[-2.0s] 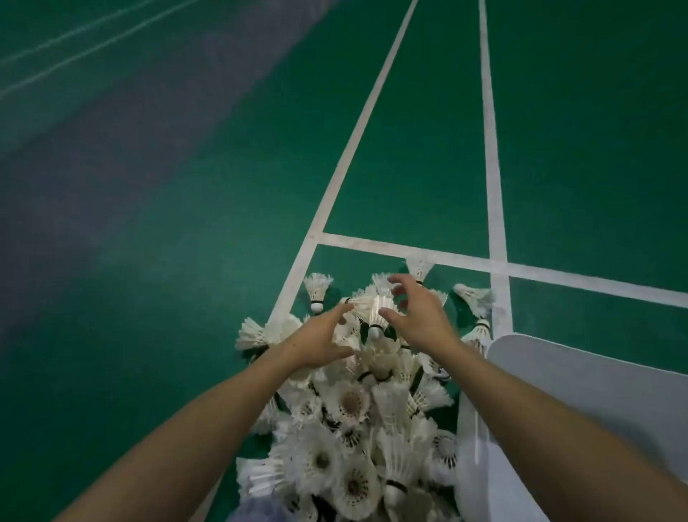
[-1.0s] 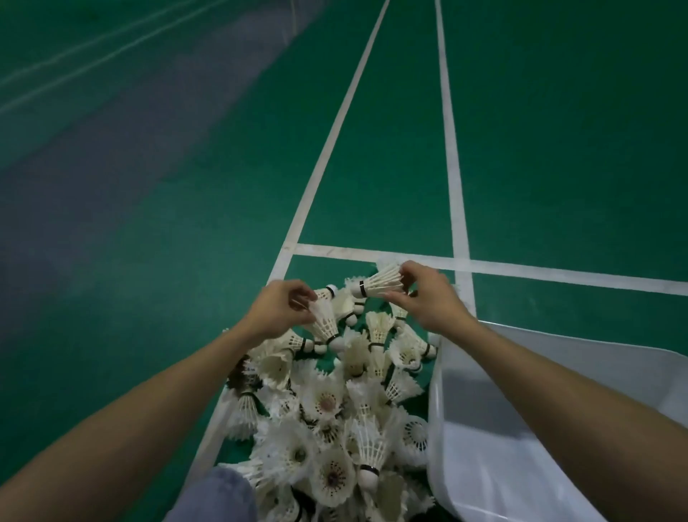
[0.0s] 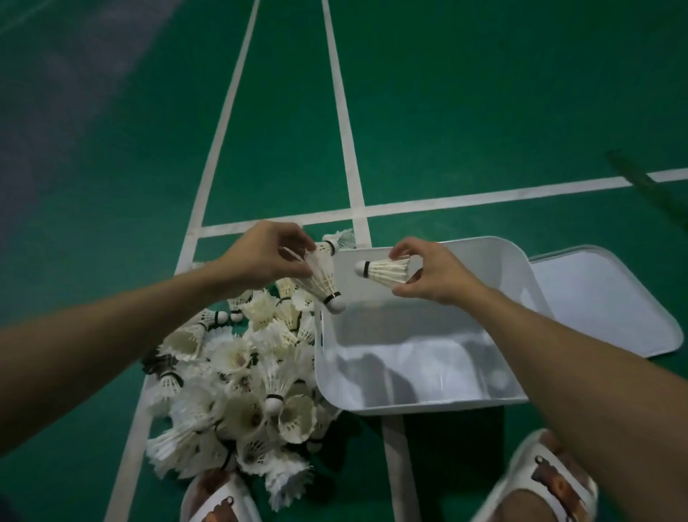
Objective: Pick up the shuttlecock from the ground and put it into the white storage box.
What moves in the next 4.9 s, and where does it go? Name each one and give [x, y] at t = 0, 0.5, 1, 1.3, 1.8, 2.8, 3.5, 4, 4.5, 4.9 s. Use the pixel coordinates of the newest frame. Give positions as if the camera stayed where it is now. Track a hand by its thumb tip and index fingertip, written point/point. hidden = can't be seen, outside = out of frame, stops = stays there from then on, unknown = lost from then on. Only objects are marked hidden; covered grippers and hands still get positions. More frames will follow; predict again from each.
white feather shuttlecock: [384, 271] [361, 313] stops
white feather shuttlecock: [325, 287] [289, 292] [302, 292] [320, 287] [351, 281] [411, 288] [389, 306] stops
white feather shuttlecock: [315, 271] [282, 274] [295, 272] [311, 267] [333, 264] [332, 279] [331, 288] [333, 291] [342, 296] [388, 310]
left hand: [310, 274]/[315, 250] [275, 279]/[283, 258] [287, 279]/[293, 257] [304, 271]/[311, 249] [336, 267]/[338, 242] [321, 272]/[329, 248] [320, 283]/[326, 261] [323, 286]/[330, 264] [340, 289]/[342, 268] [387, 299]/[390, 288]
right hand: [394, 291]/[389, 257] [372, 326]/[364, 297] [370, 324]/[371, 295] [363, 286]/[369, 272] [337, 291]/[334, 234] [405, 300]/[420, 270] [382, 315]/[399, 294] [390, 323]/[393, 299] [393, 314]/[396, 288] [398, 319]/[394, 260]

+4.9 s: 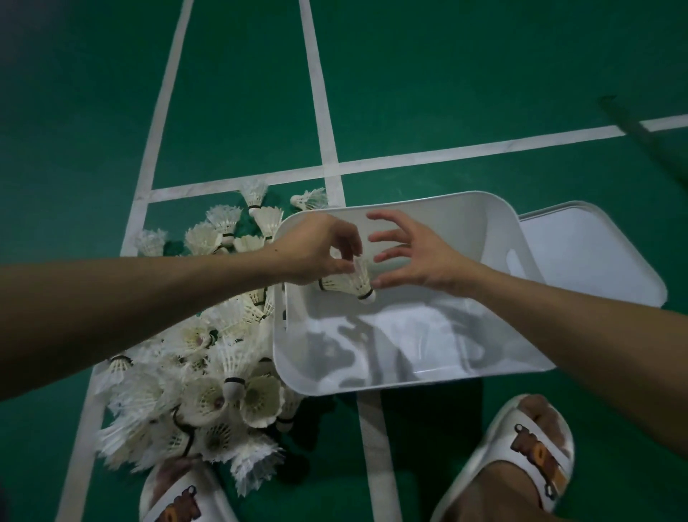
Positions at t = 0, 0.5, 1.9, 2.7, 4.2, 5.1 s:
white feather shuttlecock: [359, 279] [414, 272] [373, 275] [376, 280] stops
left hand: [359, 266]/[362, 253] [353, 281]/[366, 246] [334, 280]/[336, 268] [307, 235]/[309, 224] [167, 366]/[194, 336] [171, 360]/[185, 329]
right hand: [370, 288]/[366, 221] [415, 283]/[407, 239] [373, 290]/[381, 263] [349, 259]/[356, 240] [222, 346]/[218, 312] [225, 339]/[221, 311]

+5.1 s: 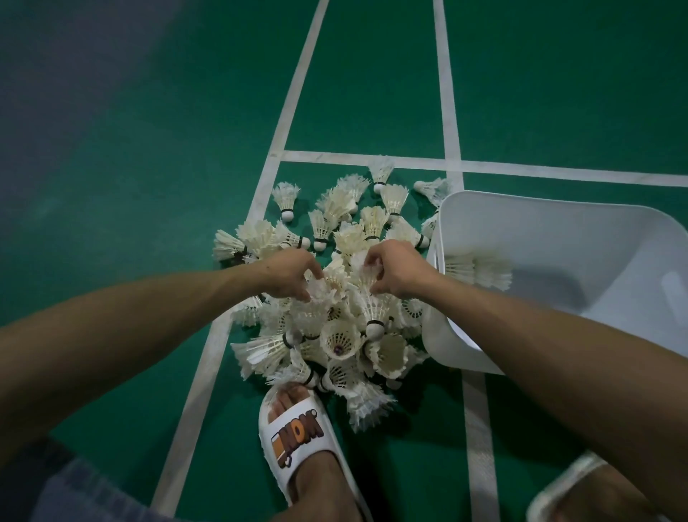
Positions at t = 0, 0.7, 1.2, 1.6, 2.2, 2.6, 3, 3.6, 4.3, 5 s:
white feather shuttlecock: hidden [377, 214] [407, 186] [437, 160] [465, 132] [468, 142] [502, 132] [627, 171] [562, 268] [530, 270]
white feather shuttlecock: [372, 310] [373, 262] [390, 235] [408, 206] [432, 180] [439, 175] [467, 168] [582, 216] [530, 280] [520, 294]
white feather shuttlecock: hidden hidden [357, 232] [372, 205] [401, 181] [414, 184] [443, 180] [554, 217] [514, 269] [507, 285]
white feather shuttlecock: [316, 293] [312, 257] [323, 256] [352, 235] [391, 236] [416, 228] [439, 222] [521, 257] [488, 292] [480, 309]
left hand: [312, 297]/[323, 274] [316, 243]/[326, 231] [334, 230]/[344, 224] [350, 209]/[358, 198] [398, 218]/[388, 194] [407, 204]/[404, 186] [445, 196]/[435, 182] [538, 227]/[536, 211] [500, 281]/[505, 268] [496, 294]/[498, 281]
right hand: [369, 290]/[365, 265] [374, 241]/[373, 222] [401, 210]/[406, 190] [425, 187]/[436, 168] [446, 157]/[461, 147] [448, 166]/[469, 163] [485, 149]/[520, 137] [625, 182]/[655, 151] [570, 280]/[572, 254] [541, 279]/[539, 255]

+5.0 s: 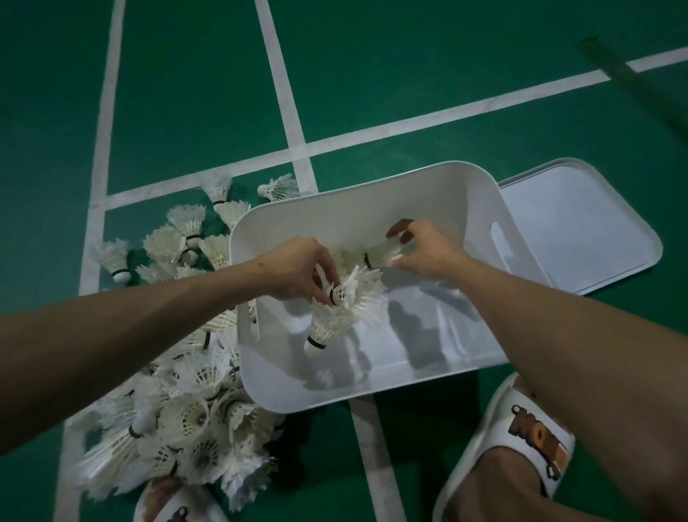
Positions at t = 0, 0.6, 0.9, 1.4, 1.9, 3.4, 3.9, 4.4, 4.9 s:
white feather shuttlecock: [382, 254] [364, 255] [364, 254] hidden hidden hidden hidden hidden hidden
white feather shuttlecock: [364, 293] [362, 295] [368, 293] [385, 280] [416, 252] [381, 256] [374, 257] [374, 256] hidden
white feather shuttlecock: [346, 290] [344, 289] [348, 288] [365, 278] [370, 277] [354, 286] [350, 284] [356, 284] [383, 285]
white feather shuttlecock: [325, 327] [321, 324] [327, 323] [347, 317] [341, 323] [326, 314] [324, 309] [327, 310] [348, 311]
left hand: [335, 306]/[339, 287] [333, 305]/[336, 287] [338, 303]/[340, 285] [354, 286]/[355, 266] [351, 305]/[362, 275] [336, 301]/[342, 282] [335, 294]/[339, 276] [337, 297]/[344, 279] [360, 295]/[371, 277]
right hand: [394, 261]/[388, 234] [377, 266]/[377, 237] [378, 262]/[381, 240] [357, 301]/[355, 265] [427, 277]/[408, 244] [377, 277]/[379, 235] [369, 279]/[375, 237] [376, 270]/[387, 237] [375, 309]/[359, 241]

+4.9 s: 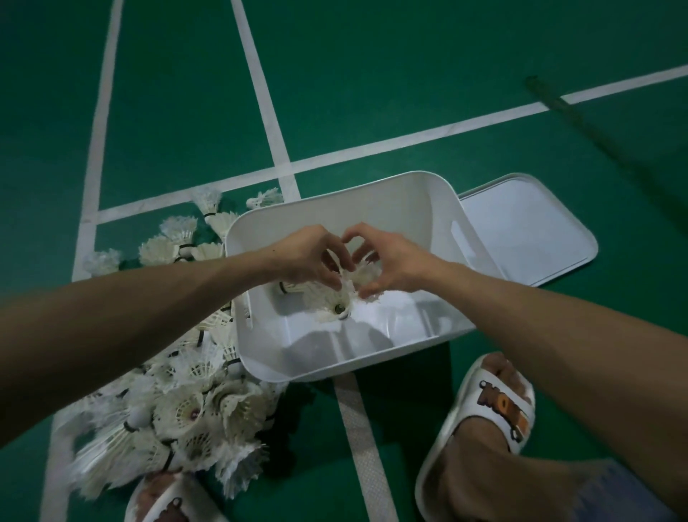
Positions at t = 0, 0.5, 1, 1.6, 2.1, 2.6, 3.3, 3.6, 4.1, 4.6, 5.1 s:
white feather shuttlecock: [363, 278] [385, 274] [400, 254] [386, 252] [375, 251] hidden hidden hidden hidden hidden hidden
white feather shuttlecock: [333, 301] [342, 300] [329, 311] [324, 304] [325, 301] [360, 271] [406, 257] [404, 254] [405, 250] [394, 242] [390, 244]
left hand: [344, 287]/[353, 271] [348, 284]/[361, 257] [333, 300]/[365, 261] [331, 293]/[359, 259] [332, 291]/[352, 261] [360, 258]/[358, 235] [348, 284]/[390, 242] [325, 286]/[376, 245] [316, 277]/[371, 246] [317, 281]/[367, 247] [321, 271]/[362, 237]
right hand: [357, 299]/[341, 240] [385, 294]/[361, 236] [397, 259]/[397, 241] [381, 261]/[386, 240] [370, 260]/[382, 233] [359, 301]/[354, 240] [403, 261]/[386, 226] [402, 256]/[401, 227] [414, 237]/[419, 212] [408, 233]/[404, 225] [397, 254]/[390, 231]

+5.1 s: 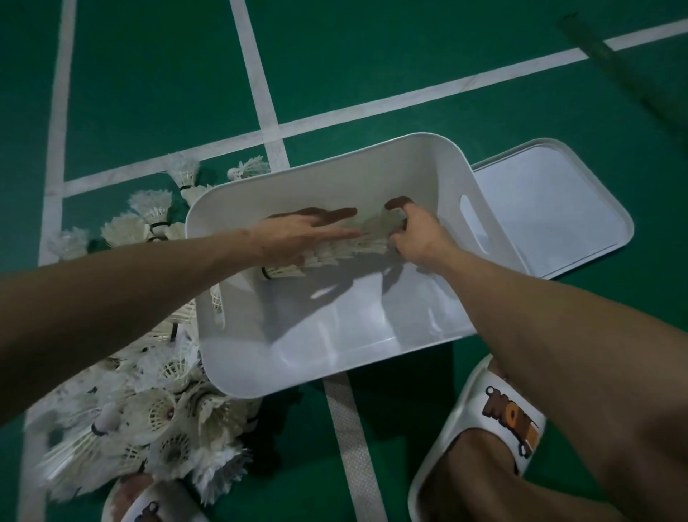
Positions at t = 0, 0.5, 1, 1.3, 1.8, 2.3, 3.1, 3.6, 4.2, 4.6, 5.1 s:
white feather shuttlecock: [389, 225] [376, 243] [377, 241] [380, 244] stops
white feather shuttlecock: hidden hidden hidden hidden hidden hidden [168, 312] [119, 285] [166, 188] [380, 190] [410, 229]
white feather shuttlecock: hidden hidden hidden hidden hidden hidden [121, 328] [81, 292] [115, 221] [281, 254] [316, 263]
left hand: [310, 255]/[356, 218] [305, 265]/[350, 233] [302, 241]/[352, 234] [292, 259]/[346, 232] [238, 241]/[245, 215] [89, 326]/[91, 301] [118, 329]/[135, 299] [89, 295]/[97, 269] [129, 230]/[125, 206] [286, 230]/[314, 191] [340, 255]/[389, 213]
right hand: [398, 236]/[390, 209] [386, 249]/[380, 216] [388, 246]/[379, 212] [387, 241]/[390, 199] [252, 218]/[269, 186] [106, 327]/[115, 297] [200, 330]/[175, 306] [123, 267]/[83, 231] [166, 223]/[154, 165] [377, 217]/[376, 174] [426, 228]/[416, 213]

